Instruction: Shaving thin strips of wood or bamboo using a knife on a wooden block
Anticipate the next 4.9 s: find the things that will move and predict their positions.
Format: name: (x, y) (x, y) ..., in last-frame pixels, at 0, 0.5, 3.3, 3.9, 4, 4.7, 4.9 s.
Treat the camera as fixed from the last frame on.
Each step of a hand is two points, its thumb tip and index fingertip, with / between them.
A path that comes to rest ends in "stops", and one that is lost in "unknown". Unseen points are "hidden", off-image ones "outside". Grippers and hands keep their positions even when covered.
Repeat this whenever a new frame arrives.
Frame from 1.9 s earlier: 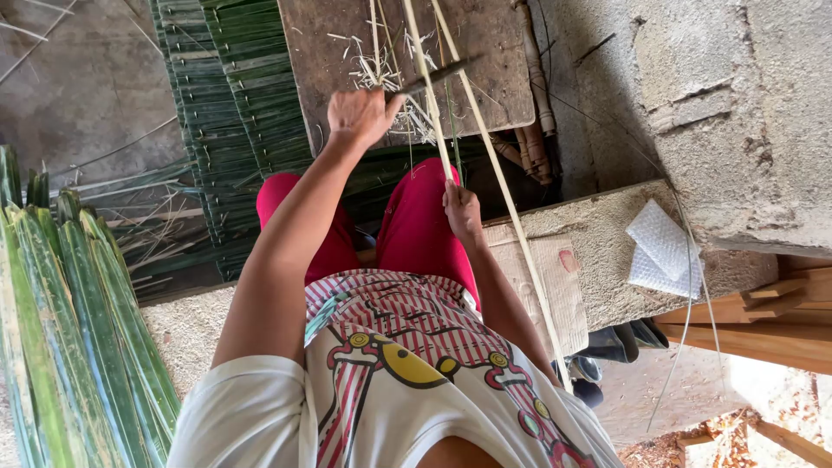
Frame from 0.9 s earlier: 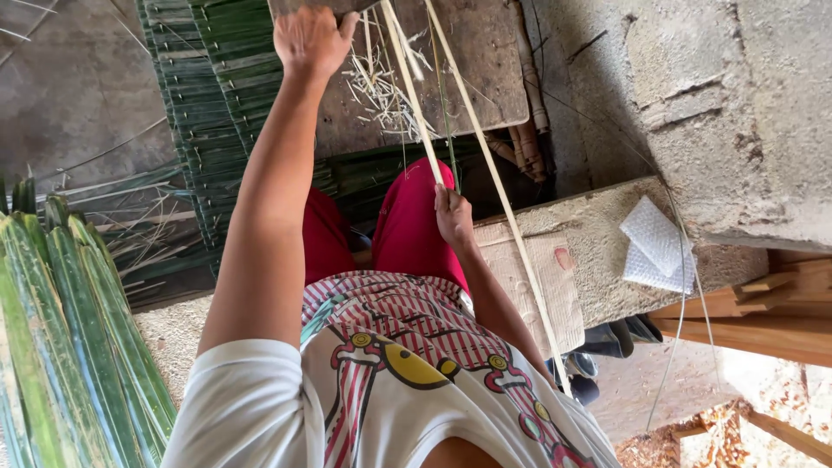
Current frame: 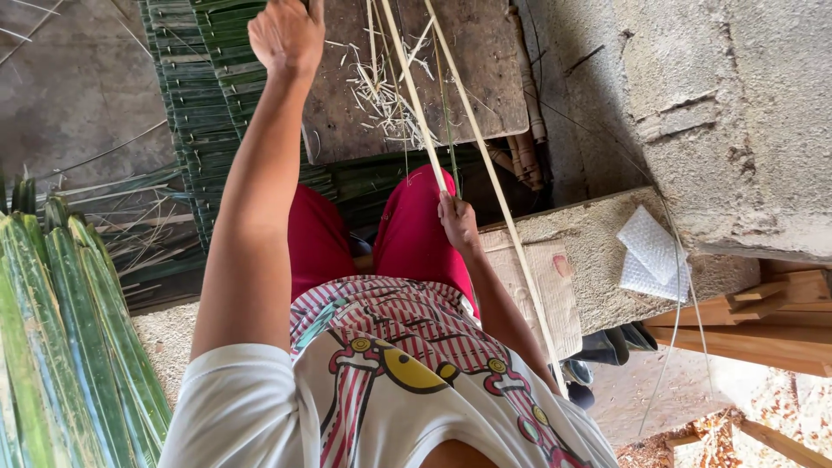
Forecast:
dark-bladed knife: (309, 4) (426, 141) (359, 24) (446, 120) (450, 118) (446, 115) (429, 159)
long pale bamboo strip: (421, 120) (424, 121) (427, 124) (428, 135) (434, 135) (438, 123) (428, 125)
left hand: outside/(305, 25) (394, 159)/(366, 165) (316, 46)/(286, 47) (452, 169)/(427, 183) (453, 164)/(437, 179) (421, 135)/(397, 153) (402, 177)/(374, 192)
right hand: (444, 191)/(442, 216) (444, 185)/(440, 211) (448, 190)/(443, 214) (445, 193)/(436, 212) (451, 193)/(438, 211) (448, 180)/(436, 198) (440, 179)/(430, 202)

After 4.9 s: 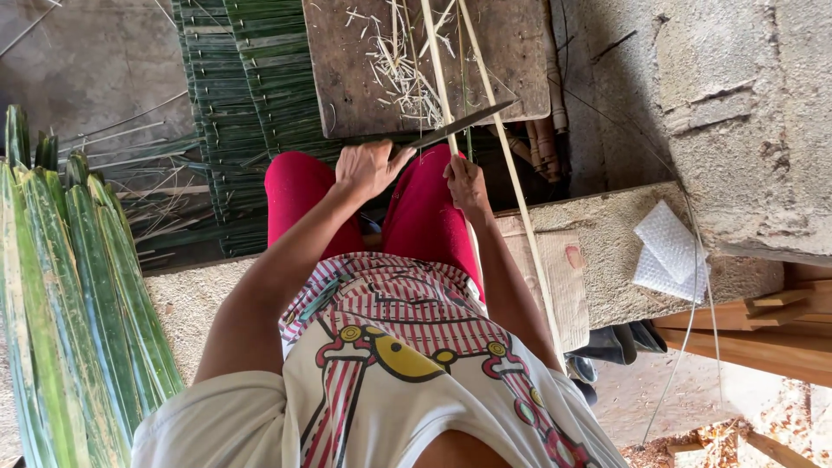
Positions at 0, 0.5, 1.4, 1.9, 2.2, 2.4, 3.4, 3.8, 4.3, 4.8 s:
dark-bladed knife: (442, 133) (439, 136) (435, 81) (387, 0) (435, 96) (442, 137) (433, 74) (436, 133) (438, 120) (443, 103)
left hand: (413, 150)/(385, 164) (410, 153)/(382, 163) (415, 96)/(386, 113) (384, 12)/(349, 40) (418, 107)/(389, 124) (418, 146)/(390, 156) (415, 92)/(385, 109) (411, 147)/(384, 154) (413, 134)/(387, 139) (420, 114)/(396, 121)

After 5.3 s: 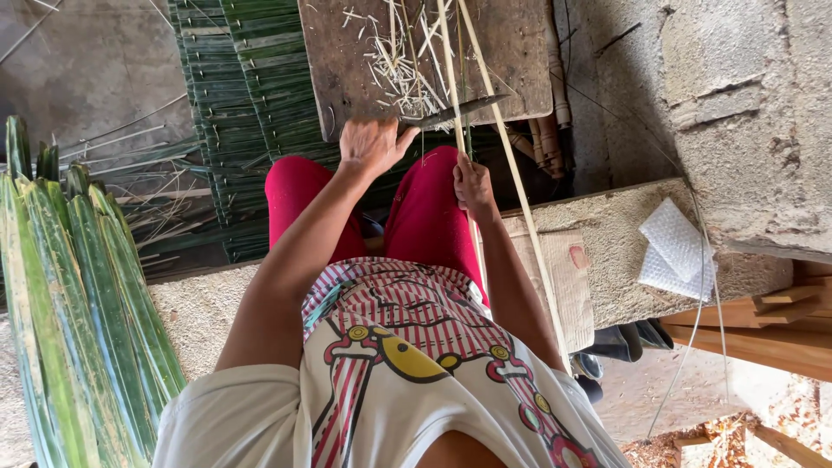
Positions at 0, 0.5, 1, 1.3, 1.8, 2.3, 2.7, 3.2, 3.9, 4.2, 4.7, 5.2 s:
dark-bladed knife: (439, 117) (426, 88) (434, 110) (430, 92) (419, 38) (426, 73) (418, 35) outside (409, 22) (423, 67) (458, 104) (456, 58)
long pale bamboo strip: (454, 94) (445, 98) (450, 91) (446, 95) (435, 95) (442, 94) (434, 95) (436, 95) (432, 97) (436, 97) (439, 99) (459, 112)
left hand: (414, 134)/(387, 139) (410, 99)/(383, 113) (414, 120)/(382, 135) (408, 104)/(377, 119) (403, 55)/(371, 76) (406, 83)/(374, 103) (400, 48)/(368, 67) outside (392, 33)/(369, 51) (408, 85)/(384, 100) (462, 149)/(451, 157) (464, 105)/(456, 113)
right hand: (460, 151)/(454, 178) (453, 155)/(452, 182) (460, 149)/(461, 178) (458, 151)/(461, 180) (452, 159)/(456, 185) (455, 153)/(457, 180) (451, 157)/(453, 184) (451, 160)/(460, 184) (449, 157)/(460, 179) (453, 156)/(461, 181) (455, 159)/(448, 186) (487, 201)/(464, 205)

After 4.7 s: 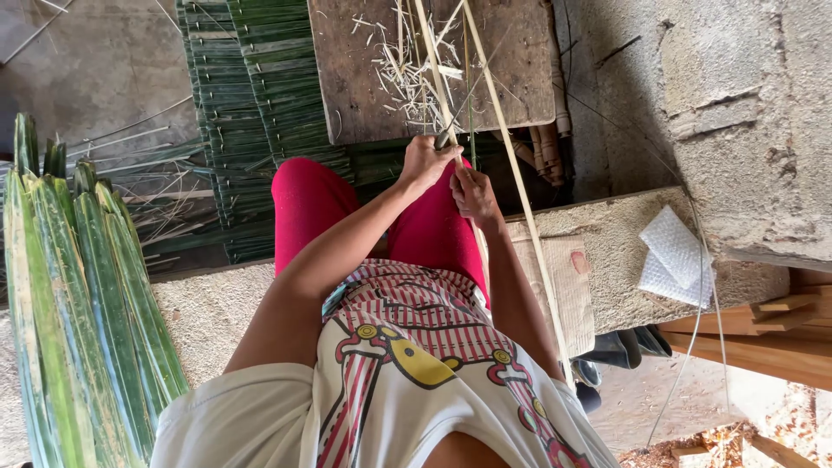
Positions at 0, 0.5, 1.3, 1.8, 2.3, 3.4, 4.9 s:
dark-bladed knife: (460, 107) (460, 61) (432, 147) (434, 140) (432, 97) (434, 90) (417, 45)
long pale bamboo strip: (442, 101) (462, 114) (444, 105) (443, 105) (437, 104) (434, 110) (447, 102)
left hand: (463, 151)/(453, 158) (467, 107)/(459, 115) (408, 162)/(380, 177) (412, 157)/(385, 170) (414, 113)/(389, 125) (411, 108)/(385, 116) (402, 56)/(373, 76)
right hand: (457, 160)/(450, 186) (488, 201)/(465, 205) (459, 167)/(451, 186) (458, 167)/(451, 186) (454, 167)/(447, 188) (451, 170)/(446, 192) (460, 168)/(458, 192)

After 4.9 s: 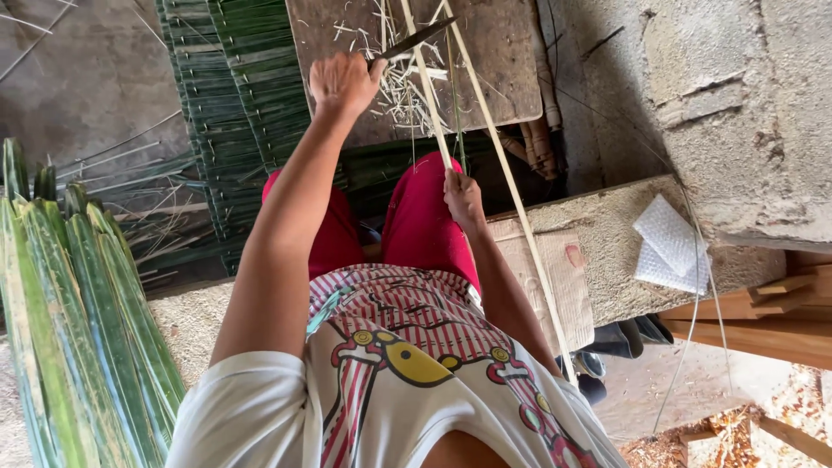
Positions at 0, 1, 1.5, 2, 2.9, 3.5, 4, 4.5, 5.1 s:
dark-bladed knife: (399, 48) (408, 51) (406, 99) (411, 91) (443, 114) (410, 98) (408, 150) (408, 144) (405, 91)
long pale bamboo strip: (432, 104) (413, 109) (426, 108) (430, 106) (417, 113) (423, 119) (423, 114) (422, 112) (408, 115)
left hand: (384, 59)/(357, 81) (396, 72)/(375, 91) (389, 119)/(362, 135) (393, 106)/(367, 119) (449, 155)/(440, 168) (427, 101)/(408, 126) (385, 172)/(363, 192) (386, 162)/(363, 183) (393, 110)/(372, 132)
right hand: (448, 169)/(448, 193) (441, 170)/(440, 188) (447, 168)/(441, 189) (448, 168)/(442, 190) (440, 178)/(436, 195) (449, 185)/(438, 202) (443, 174)/(433, 189) stops

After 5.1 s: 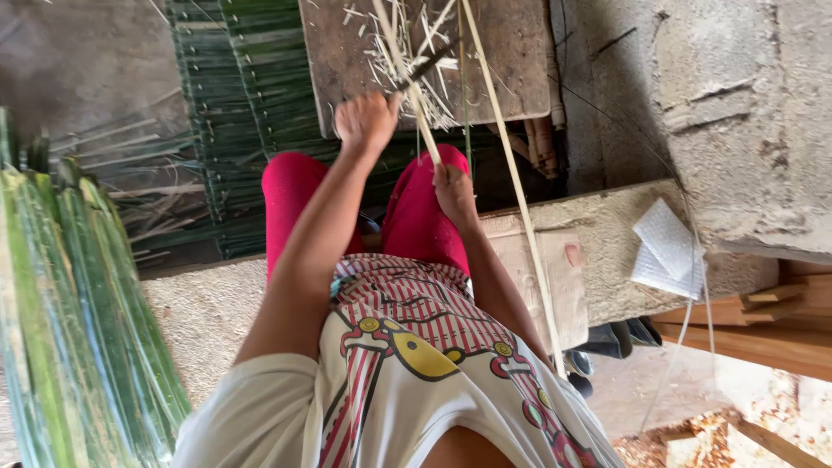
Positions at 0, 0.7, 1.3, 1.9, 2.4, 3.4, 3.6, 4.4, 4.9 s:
dark-bladed knife: (415, 75) (416, 120) (417, 81) (414, 91) (410, 69) (422, 140) (431, 141) (426, 117) (427, 142)
left hand: (402, 95)/(380, 117) (400, 134)/(373, 153) (403, 100)/(379, 114) (393, 110)/(366, 122) (394, 82)/(370, 106) (454, 154)/(441, 171) (453, 151)/(441, 166) (437, 127)/(430, 147) (412, 177)/(395, 190)
right hand: (439, 161)/(436, 180) (442, 160)/(435, 179) (442, 159)/(436, 178) (443, 160)/(437, 178) (446, 160)/(446, 184) (445, 163)/(440, 184) (443, 162)/(439, 183) (452, 180)/(440, 194) (442, 169)/(436, 187)

